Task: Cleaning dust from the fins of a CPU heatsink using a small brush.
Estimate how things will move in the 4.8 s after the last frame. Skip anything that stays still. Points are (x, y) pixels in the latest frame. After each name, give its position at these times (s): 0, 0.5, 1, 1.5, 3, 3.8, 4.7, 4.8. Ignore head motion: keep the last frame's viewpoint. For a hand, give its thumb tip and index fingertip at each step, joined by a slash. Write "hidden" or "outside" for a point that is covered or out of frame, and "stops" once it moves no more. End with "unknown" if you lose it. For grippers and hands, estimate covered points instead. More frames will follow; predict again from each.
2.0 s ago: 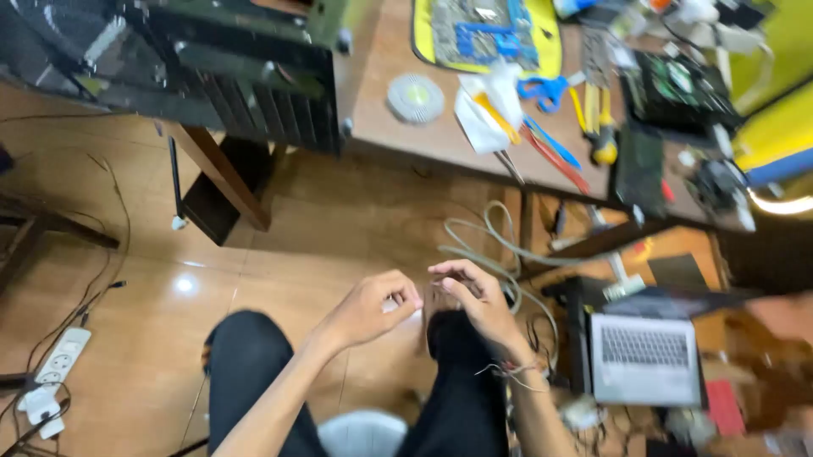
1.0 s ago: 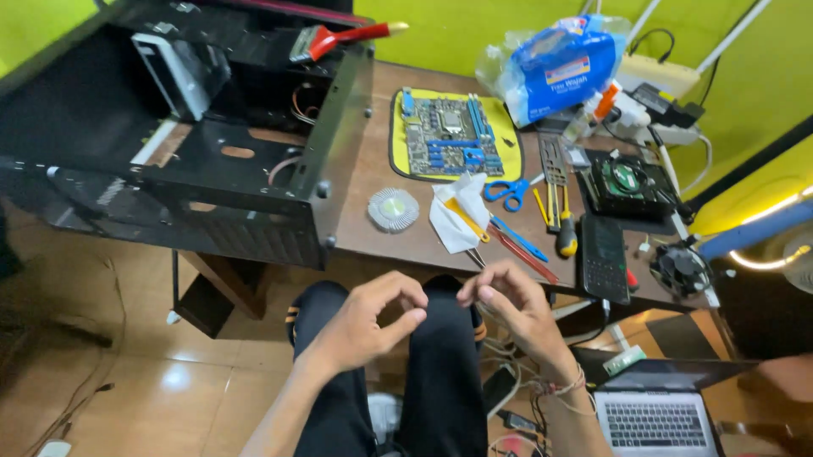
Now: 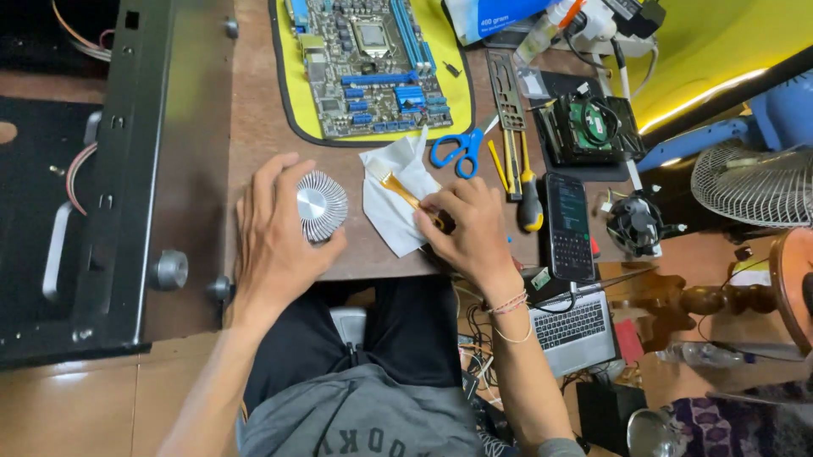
round finned aluminium heatsink: (315, 206) (320, 200) (335, 244) (340, 254) (353, 257) stops
small yellow-handled brush: (406, 194) (419, 193) (444, 231) (433, 255) (406, 314) (421, 304) (418, 317) (411, 312)
left hand: (336, 233)/(313, 162) (343, 228)/(336, 155) (353, 274)/(356, 203) (355, 288)/(369, 215) (355, 299)/(356, 226) (352, 293)/(359, 228) (352, 297)/(361, 230) (353, 300)/(360, 229)
right hand: (417, 207)/(427, 209) (431, 204)/(437, 202) (448, 232)/(459, 228) (467, 254)/(447, 248) (414, 331)/(412, 321) (434, 321)/(433, 308) (431, 333)/(425, 322) (422, 333)/(419, 318)

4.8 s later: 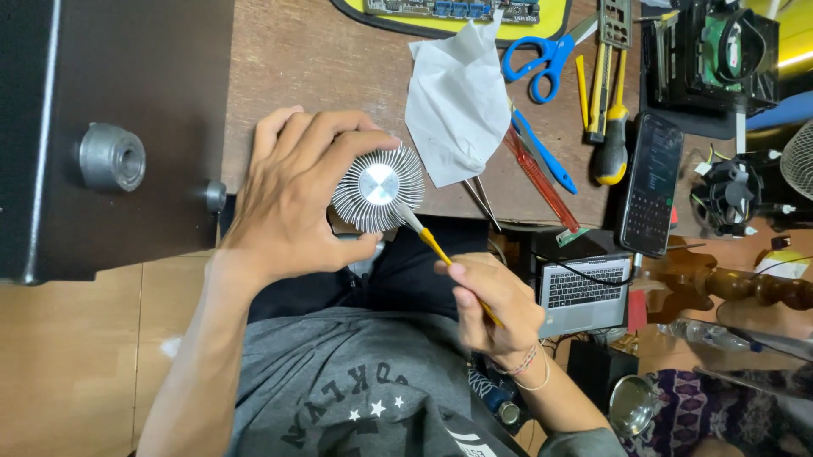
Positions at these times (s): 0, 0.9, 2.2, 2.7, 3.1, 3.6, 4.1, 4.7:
small yellow-handled brush: (446, 260) (441, 257) (437, 271) (437, 270) (436, 264) (450, 238) (429, 273) (434, 249)
left hand: (373, 236)/(390, 144) (382, 246)/(392, 146) (376, 248)/(394, 139) (378, 253)/(393, 140) (380, 253)/(392, 143) (377, 252)/(394, 145) (387, 254)/(391, 142) (380, 251)/(388, 140)
right hand: (455, 284)/(454, 268) (447, 274)/(445, 257) (444, 287)/(440, 272) (450, 286)/(444, 268) (459, 294)/(449, 266) (476, 267)/(467, 238) (453, 301)/(436, 273) (459, 272)/(444, 249)

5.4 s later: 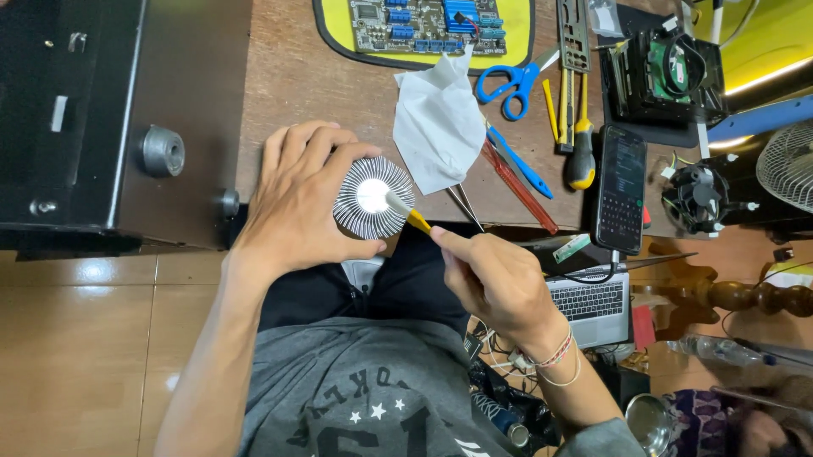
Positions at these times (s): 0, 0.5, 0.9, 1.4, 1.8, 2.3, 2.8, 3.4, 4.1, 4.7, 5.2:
small yellow-handled brush: (429, 230) (419, 259) (417, 240) (426, 238) (419, 249) (410, 245) (413, 242) (417, 247) (422, 258) (417, 241) (375, 167)
left hand: (375, 250)/(374, 154) (380, 250)/(371, 157) (371, 250)/(382, 149) (374, 248)/(381, 151) (378, 253)/(378, 148) (370, 249)/(380, 151) (369, 251)/(383, 156) (374, 249)/(382, 152) (371, 244)/(379, 158) (372, 242)/(376, 146) (378, 229)/(332, 97)
right hand: (451, 251)/(438, 231) (435, 281)/(429, 265) (440, 260)/(426, 242) (448, 259)/(436, 243) (437, 274)/(425, 254) (430, 267)/(418, 252) (436, 260)/(422, 247) (437, 273)/(421, 251) (446, 282)/(433, 264) (438, 260)/(420, 246) (388, 223)/(369, 185)

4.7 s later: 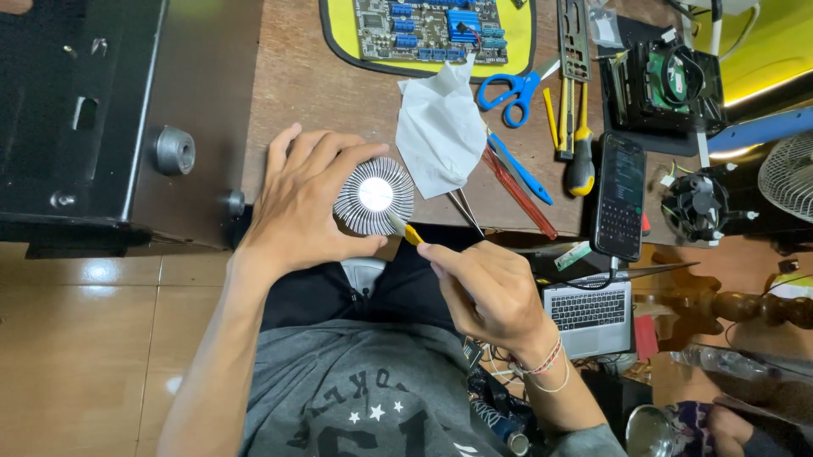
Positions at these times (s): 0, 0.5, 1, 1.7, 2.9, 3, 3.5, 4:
small yellow-handled brush: (420, 244) (381, 171) (375, 179) (362, 174) stops
black smartphone: (619, 198) (619, 198) (619, 198) (619, 198) (654, 191) (662, 211) (665, 236) (689, 296)
left hand: (376, 243)/(382, 149) (383, 230)/(340, 102) (373, 208)/(360, 131) (489, 195)/(514, 154) (655, 193)/(664, 151) (676, 205)/(669, 155) (681, 217)/(682, 182) (679, 299)/(684, 259)
right hand: (442, 261)/(424, 247) (392, 225)/(374, 187) (387, 236)/(379, 193) (552, 197)/(584, 154) (654, 220)/(680, 187) (681, 238)/(665, 206) (650, 260)/(653, 235) (676, 336)/(688, 298)

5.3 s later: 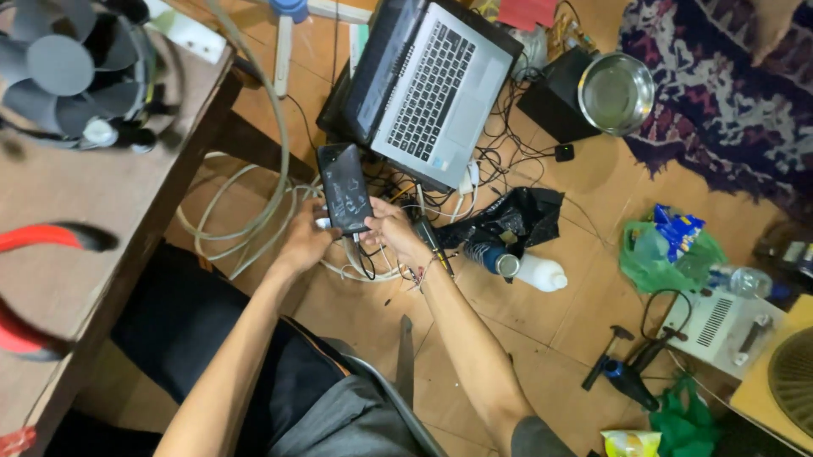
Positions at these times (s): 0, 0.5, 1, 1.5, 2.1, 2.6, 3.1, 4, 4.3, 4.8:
black smartphone: (346, 189) (410, 187) (421, 168) (426, 164) (427, 164) (432, 165) (430, 168) (443, 186) stops
left hand: (339, 232)/(325, 203) (367, 245)/(362, 214) (393, 237)/(388, 212) (395, 239)/(391, 219) (397, 244)/(394, 226) (398, 245)/(395, 227) (397, 246)/(394, 229) (366, 299)/(376, 213) outside/(82, 372) unknown
right hand: (368, 219)/(366, 201) (410, 220)/(412, 205) (424, 200)/(435, 185) (416, 197)/(439, 187) (396, 192)/(437, 190) (405, 192)/(441, 196) (400, 195)/(438, 197) (350, 294)/(362, 203) outside/(64, 423) unknown

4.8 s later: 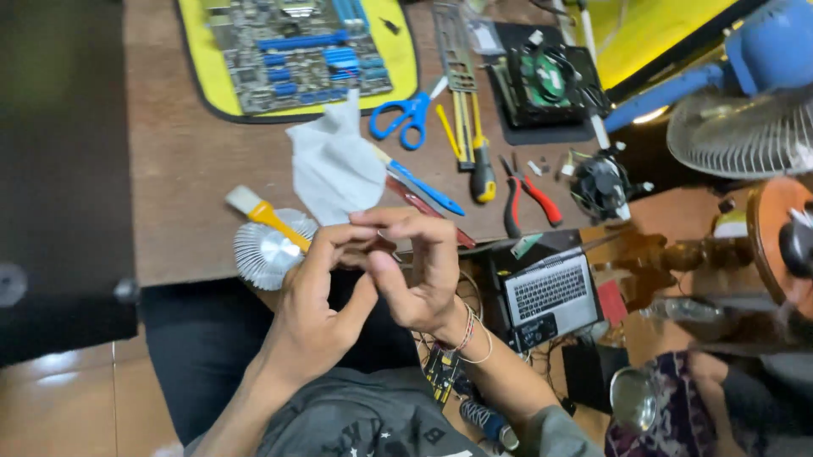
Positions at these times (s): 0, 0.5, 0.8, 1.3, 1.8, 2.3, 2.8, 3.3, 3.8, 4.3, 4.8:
round finned aluminium heatsink: (276, 248) (276, 248) (267, 262) (256, 254) (259, 247) (259, 247) (260, 245) (258, 246) (264, 250) stops
small yellow-handled brush: (269, 218) (280, 241) (293, 238) (322, 284) (324, 281) (308, 274) (320, 289) (322, 283) (315, 283) (320, 293) (314, 282)
left hand: (372, 281)/(371, 232) (263, 324)/(186, 232) (257, 323)/(194, 235) (246, 306)/(210, 238) (238, 308)/(209, 232) (233, 305)/(208, 233) (236, 305)/(210, 231) (233, 308)/(209, 234) (246, 313)/(208, 233) stops
right hand: (375, 260)/(398, 233) (271, 312)/(272, 279) (308, 283)/(295, 267) (324, 329)/(306, 299) (320, 308)/(305, 294) (314, 316)/(295, 297) (319, 322)/(311, 309) (311, 317)/(299, 312) (315, 330)/(304, 318) (312, 328)/(310, 324) (308, 329)/(301, 320)

